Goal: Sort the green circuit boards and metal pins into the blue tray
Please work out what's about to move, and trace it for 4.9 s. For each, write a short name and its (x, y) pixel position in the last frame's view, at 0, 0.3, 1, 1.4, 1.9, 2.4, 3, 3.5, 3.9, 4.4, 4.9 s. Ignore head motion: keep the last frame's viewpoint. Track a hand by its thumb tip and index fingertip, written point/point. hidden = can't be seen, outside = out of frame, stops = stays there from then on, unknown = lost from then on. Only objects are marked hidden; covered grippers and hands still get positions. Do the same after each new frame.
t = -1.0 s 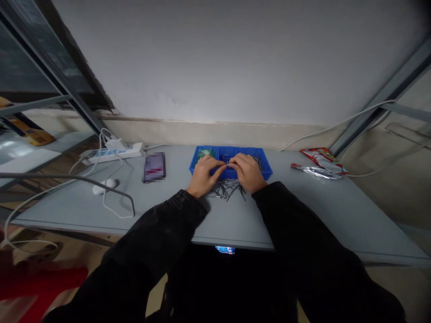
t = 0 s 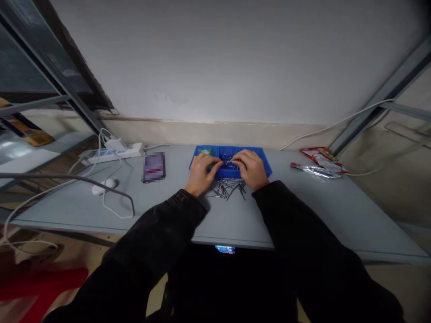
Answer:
small metal pin: hidden hidden hidden (229, 184) (230, 176) (224, 166) stops
left hand: (222, 163)/(222, 164) (223, 165)/(223, 166) (224, 168)/(225, 168) (228, 187)/(228, 188) (229, 178)/(229, 178) (223, 167)/(223, 166) (223, 168)/(222, 167) (224, 169)/(225, 172) stops
right hand: (234, 160)/(232, 163) (233, 161)/(233, 165) (245, 151)/(242, 153) (240, 153)/(240, 153) (238, 156)/(237, 158) (226, 171)/(224, 171) (228, 168)/(227, 171) (228, 166)/(228, 171) (228, 167)/(226, 169) (228, 164)/(230, 172) (229, 164)/(228, 169)

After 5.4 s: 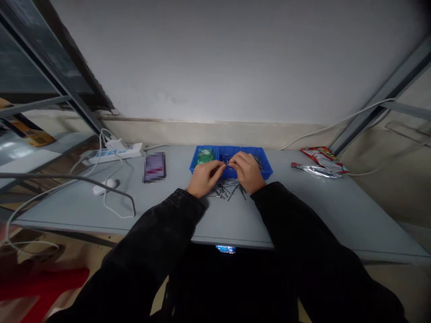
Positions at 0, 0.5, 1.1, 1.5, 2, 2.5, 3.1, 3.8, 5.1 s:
small metal pin: (227, 164) (235, 157) hidden hidden hidden hidden hidden hidden hidden
small metal pin: hidden hidden (228, 183) (229, 176) (227, 167) stops
left hand: (225, 168)/(226, 168) (223, 166)/(222, 166) (227, 185)/(227, 187) (228, 179)/(228, 179) (227, 171)/(227, 171) (225, 169)/(225, 171) (224, 171)/(224, 175) (224, 170)/(224, 173) (225, 169)/(225, 171)
right hand: (230, 163)/(230, 168) (238, 156)/(237, 158) (235, 158)/(235, 158) (230, 162)/(233, 167) (230, 165)/(228, 166) (229, 168)/(225, 168) (227, 168)/(226, 170) (228, 168)/(225, 169) (230, 164)/(229, 170)

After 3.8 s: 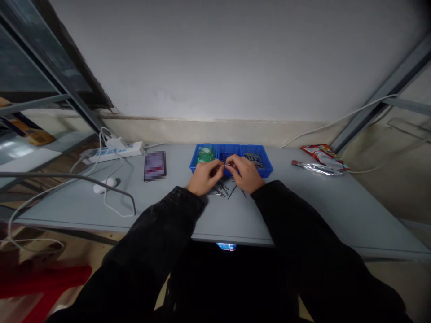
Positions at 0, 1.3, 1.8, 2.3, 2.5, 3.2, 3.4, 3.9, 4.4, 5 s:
small metal pin: (225, 164) (226, 163) (226, 163) (232, 158) (236, 155) hidden hidden hidden hidden hidden
small metal pin: hidden hidden hidden hidden hidden (233, 189) (235, 185) (227, 165) stops
left hand: (224, 168)/(224, 171) (225, 167)/(224, 169) (224, 166)/(224, 168) (222, 163)/(221, 163) (227, 170)/(226, 171) (233, 193)/(232, 193) (234, 187)/(233, 186) (227, 169)/(225, 167) (225, 167)/(225, 167) (224, 166)/(225, 167)
right hand: (228, 166)/(225, 166) (230, 162)/(229, 167) (231, 162)/(228, 165) (237, 155)/(235, 160) (239, 154)/(237, 154) (235, 157)/(235, 155) (236, 155)/(235, 156) (229, 163)/(232, 172) (229, 164)/(227, 168) (228, 165)/(226, 167)

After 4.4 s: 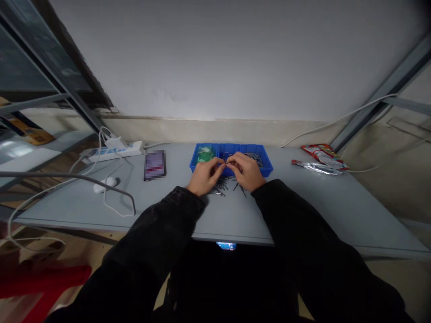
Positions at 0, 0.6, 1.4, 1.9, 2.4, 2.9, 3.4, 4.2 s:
left hand: (225, 166)/(225, 167) (224, 165)/(225, 167) (223, 163)/(223, 166) (222, 163)/(221, 167) (221, 164)/(221, 167) (225, 166)/(224, 169) (229, 173)/(229, 174) (213, 194)/(213, 195)
right hand: (229, 164)/(227, 167) (228, 164)/(226, 166) (230, 160)/(227, 164) (233, 159)/(231, 163) (231, 162)/(235, 169) (230, 161)/(228, 169) (238, 152)/(238, 148) (235, 155)/(235, 151)

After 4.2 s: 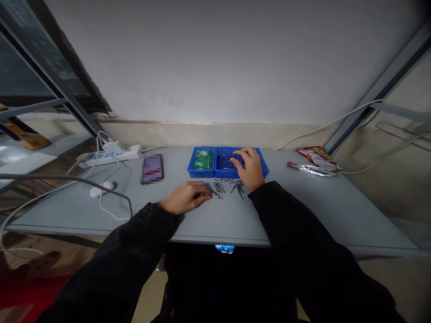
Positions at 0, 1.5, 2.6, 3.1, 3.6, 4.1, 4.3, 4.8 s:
small metal pin: (211, 196) (227, 161) (226, 161) (228, 162) (225, 165) (225, 165) (226, 163) hidden
left hand: (211, 197)/(211, 198) (225, 165)/(226, 165) (223, 163)/(223, 163) (222, 163)/(222, 164) (224, 167)/(224, 167) (224, 166)/(224, 167) (223, 165)/(223, 166) (222, 172)/(222, 171)
right hand: (232, 158)/(232, 154) (230, 162)/(229, 165) (231, 161)/(230, 163) (234, 161)/(234, 167) (228, 164)/(229, 170) (228, 164)/(227, 167) (229, 162)/(228, 165) (238, 156)/(236, 153)

